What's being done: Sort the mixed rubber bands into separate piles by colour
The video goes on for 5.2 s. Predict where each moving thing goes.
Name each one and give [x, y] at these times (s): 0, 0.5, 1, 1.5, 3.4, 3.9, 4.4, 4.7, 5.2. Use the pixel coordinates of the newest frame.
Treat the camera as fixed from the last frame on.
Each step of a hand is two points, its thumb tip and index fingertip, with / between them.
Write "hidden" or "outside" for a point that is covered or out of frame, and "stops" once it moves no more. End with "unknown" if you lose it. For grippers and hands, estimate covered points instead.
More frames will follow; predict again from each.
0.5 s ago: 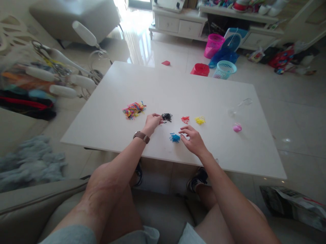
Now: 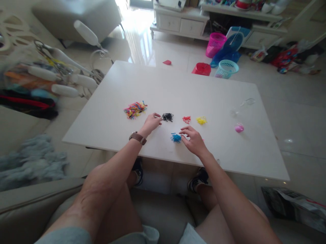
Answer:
left hand: [162, 120]/[161, 118] [150, 124]/[142, 119] [146, 122]/[141, 116] [135, 114]/[136, 112] [140, 120]/[140, 117] [144, 122]/[144, 120] [146, 121]/[147, 117] [147, 125]/[148, 120] [150, 121]/[151, 117]

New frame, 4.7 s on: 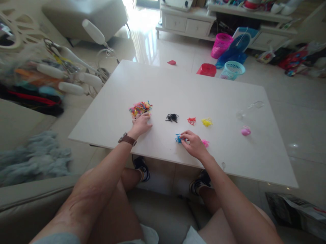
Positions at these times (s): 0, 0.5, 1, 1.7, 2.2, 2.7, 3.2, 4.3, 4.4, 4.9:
pink rubber band: [151, 115] [154, 114] [176, 126] [191, 129] [205, 140] hidden hidden hidden hidden hidden
yellow rubber band: hidden hidden [174, 128] [181, 130] [180, 130] [181, 130] [184, 133] [208, 123] hidden hidden
left hand: [151, 125]/[153, 120] [154, 121]/[156, 117] [176, 129]/[174, 127] [183, 134]/[181, 130] [180, 132]/[179, 129] [182, 133]/[179, 130] [185, 135]/[183, 131] [174, 131]/[175, 128] [171, 129]/[171, 125] [155, 126]/[144, 120]
right hand: [182, 140]/[179, 140] [182, 140]/[179, 140] [183, 136]/[179, 135] [195, 132]/[191, 131] [205, 136]/[206, 142] [205, 134]/[204, 138] [185, 141]/[181, 138] [204, 131]/[205, 124] [203, 130]/[204, 125] [201, 130]/[201, 127]

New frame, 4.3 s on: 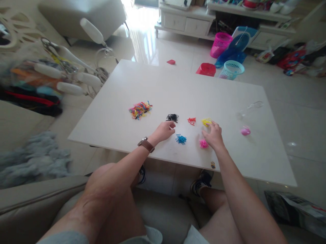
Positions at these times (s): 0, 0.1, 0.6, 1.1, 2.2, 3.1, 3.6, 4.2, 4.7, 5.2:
yellow rubber band: hidden hidden hidden hidden hidden hidden hidden [179, 128] [180, 130] [207, 123]
left hand: [174, 131]/[176, 129] [171, 129]/[171, 125] [155, 126]/[144, 120] [152, 123]/[142, 118] [142, 115]/[142, 114] [143, 115]/[143, 113] [145, 116]/[147, 113] [179, 129]/[179, 128] [181, 131]/[181, 129] [182, 132]/[180, 130]
right hand: [203, 131]/[205, 124] [203, 130]/[203, 125] [201, 130]/[201, 127] [201, 131]/[200, 129] [199, 131]/[198, 129] [196, 133]/[195, 130] [196, 133]/[195, 131] [183, 137]/[180, 134] [183, 137]/[178, 133] [202, 130]/[202, 124]

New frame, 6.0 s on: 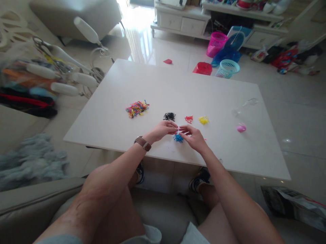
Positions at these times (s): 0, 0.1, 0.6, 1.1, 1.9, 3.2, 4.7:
pink rubber band: [178, 129] [179, 131] [183, 133] [183, 133] [188, 129] [203, 139] hidden
left hand: [180, 130]/[178, 129] [180, 131]/[178, 130] [184, 133]/[182, 133] [184, 134]/[182, 134] [180, 133]/[178, 129] [173, 133]/[174, 133] [152, 122]/[143, 115]
right hand: [179, 133]/[178, 129] [179, 134]/[178, 131] [181, 133]/[182, 136] [181, 134]/[182, 136] [188, 128]/[188, 130] [205, 138]/[204, 139] [201, 138]/[202, 137]

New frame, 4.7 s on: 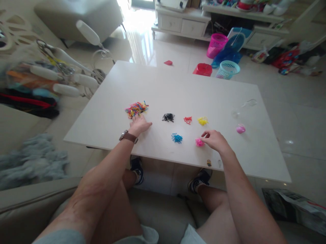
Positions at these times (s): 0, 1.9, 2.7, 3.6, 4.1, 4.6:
yellow rubber band: hidden hidden [139, 116] [155, 119] [180, 126] [180, 129]
left hand: [151, 123]/[142, 116] [141, 114]/[140, 114] [139, 120]/[139, 118] [156, 119]/[154, 120] [181, 128]/[177, 126] [180, 131]/[178, 130]
right hand: [200, 139]/[202, 138] [197, 140]/[198, 141] [197, 140]/[197, 141] [195, 137]/[195, 140] [185, 133]/[182, 131] [183, 136]/[179, 132]

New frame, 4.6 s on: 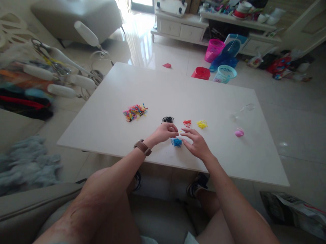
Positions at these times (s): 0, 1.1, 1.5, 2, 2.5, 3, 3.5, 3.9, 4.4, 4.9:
yellow rubber band: [180, 132] [202, 127] [203, 124] [203, 124] hidden hidden hidden hidden hidden hidden
black rubber band: [178, 134] [176, 133] [176, 133] [176, 132] [163, 122] [167, 120] hidden hidden hidden hidden
left hand: [179, 135]/[178, 133] [178, 134]/[176, 133] [177, 134]/[176, 133] [176, 133]/[175, 132] [162, 122]/[161, 121] [165, 122]/[164, 119] [164, 121]/[163, 117] [153, 124]/[143, 115] [150, 127]/[137, 117] [149, 125]/[136, 117]
right hand: [183, 139]/[179, 135] [200, 132]/[199, 126] [201, 132]/[204, 124] [200, 130]/[202, 124] [199, 130]/[198, 127] [199, 131]/[198, 128] [198, 131]/[197, 129] [197, 131]/[197, 129] stops

